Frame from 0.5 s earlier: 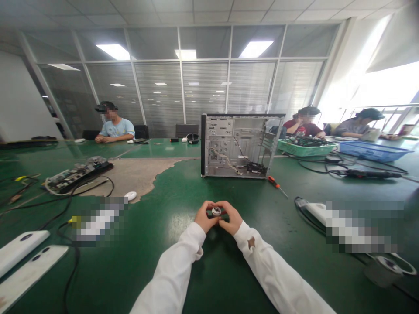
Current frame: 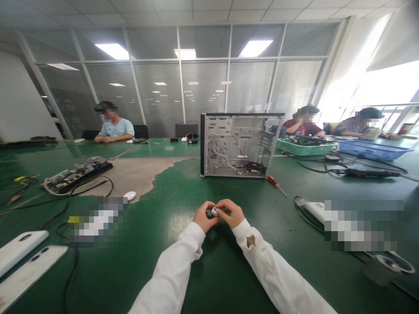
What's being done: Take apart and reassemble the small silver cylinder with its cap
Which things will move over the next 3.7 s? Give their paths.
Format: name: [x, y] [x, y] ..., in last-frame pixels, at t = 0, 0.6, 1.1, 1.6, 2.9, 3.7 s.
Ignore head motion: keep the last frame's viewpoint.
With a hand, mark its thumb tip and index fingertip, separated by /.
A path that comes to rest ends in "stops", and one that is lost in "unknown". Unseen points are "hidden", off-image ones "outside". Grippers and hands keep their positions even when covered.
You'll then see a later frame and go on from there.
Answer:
small silver cylinder: [212, 212] [207, 207] [206, 206] [208, 208] [243, 230] [335, 241]
left hand: [221, 218]/[217, 209] [213, 213]/[211, 203] [205, 215]/[208, 203] [204, 215]/[208, 203] [204, 214]/[206, 202] [204, 212]/[206, 202]
right hand: [219, 210]/[216, 209] [223, 208]/[222, 208] [231, 215]/[224, 211] [234, 214]/[226, 210] [242, 234]/[236, 220] [248, 232]/[239, 217]

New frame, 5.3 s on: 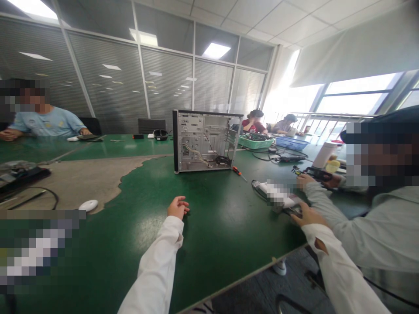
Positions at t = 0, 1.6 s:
small silver cylinder: [297, 215] [191, 201]
left hand: [183, 208]/[185, 198] [192, 207]/[189, 200]
right hand: [292, 213]/[298, 203] [195, 213]/[189, 195]

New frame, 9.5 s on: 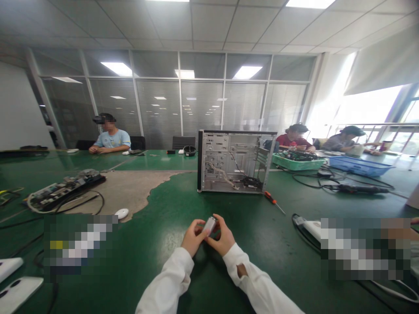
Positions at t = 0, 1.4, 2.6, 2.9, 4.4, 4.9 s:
left hand: [209, 231]/[206, 225] [209, 236]/[204, 224] [206, 233]/[208, 218] [205, 237]/[206, 216] [202, 222]/[208, 227] [203, 222]/[207, 226]

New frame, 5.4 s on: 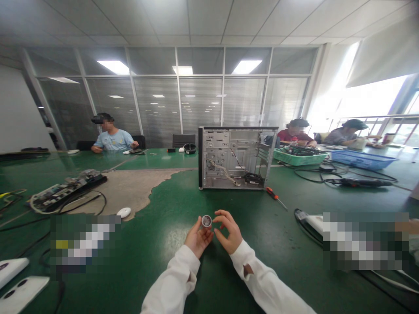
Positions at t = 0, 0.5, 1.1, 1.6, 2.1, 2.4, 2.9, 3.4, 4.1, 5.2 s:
small silver cylinder: [206, 222] [206, 222] [207, 223] [206, 222] [212, 227] [211, 229] [210, 229] [208, 226] [207, 226] [212, 230]
left hand: [201, 218]/[208, 222] [202, 218]/[208, 221] [203, 218]/[207, 221] [209, 227]/[201, 213] [214, 237]/[214, 225] [214, 238]/[214, 225] [216, 239]/[215, 228] [211, 234]/[211, 223] [200, 236]/[206, 221] [200, 236]/[209, 229]
right hand: [218, 232]/[214, 224] [219, 236]/[209, 223] [218, 234]/[210, 221] [222, 227]/[219, 214] [221, 230]/[215, 220] [220, 230]/[214, 223] [217, 228]/[214, 226] [222, 224]/[221, 223] [237, 227]/[230, 223] [218, 241]/[215, 221]

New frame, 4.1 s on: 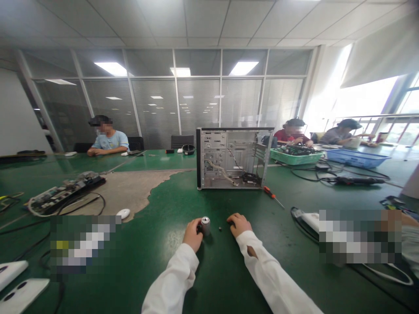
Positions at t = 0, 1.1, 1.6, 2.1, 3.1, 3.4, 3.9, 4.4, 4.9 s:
small silver cylinder: [206, 225] [210, 229] [274, 261] [300, 265] [358, 274] stops
left hand: [199, 235]/[205, 221] [198, 235]/[208, 229] stops
right hand: [235, 226]/[228, 223] [216, 240]/[213, 220] [271, 266]/[269, 248] unknown

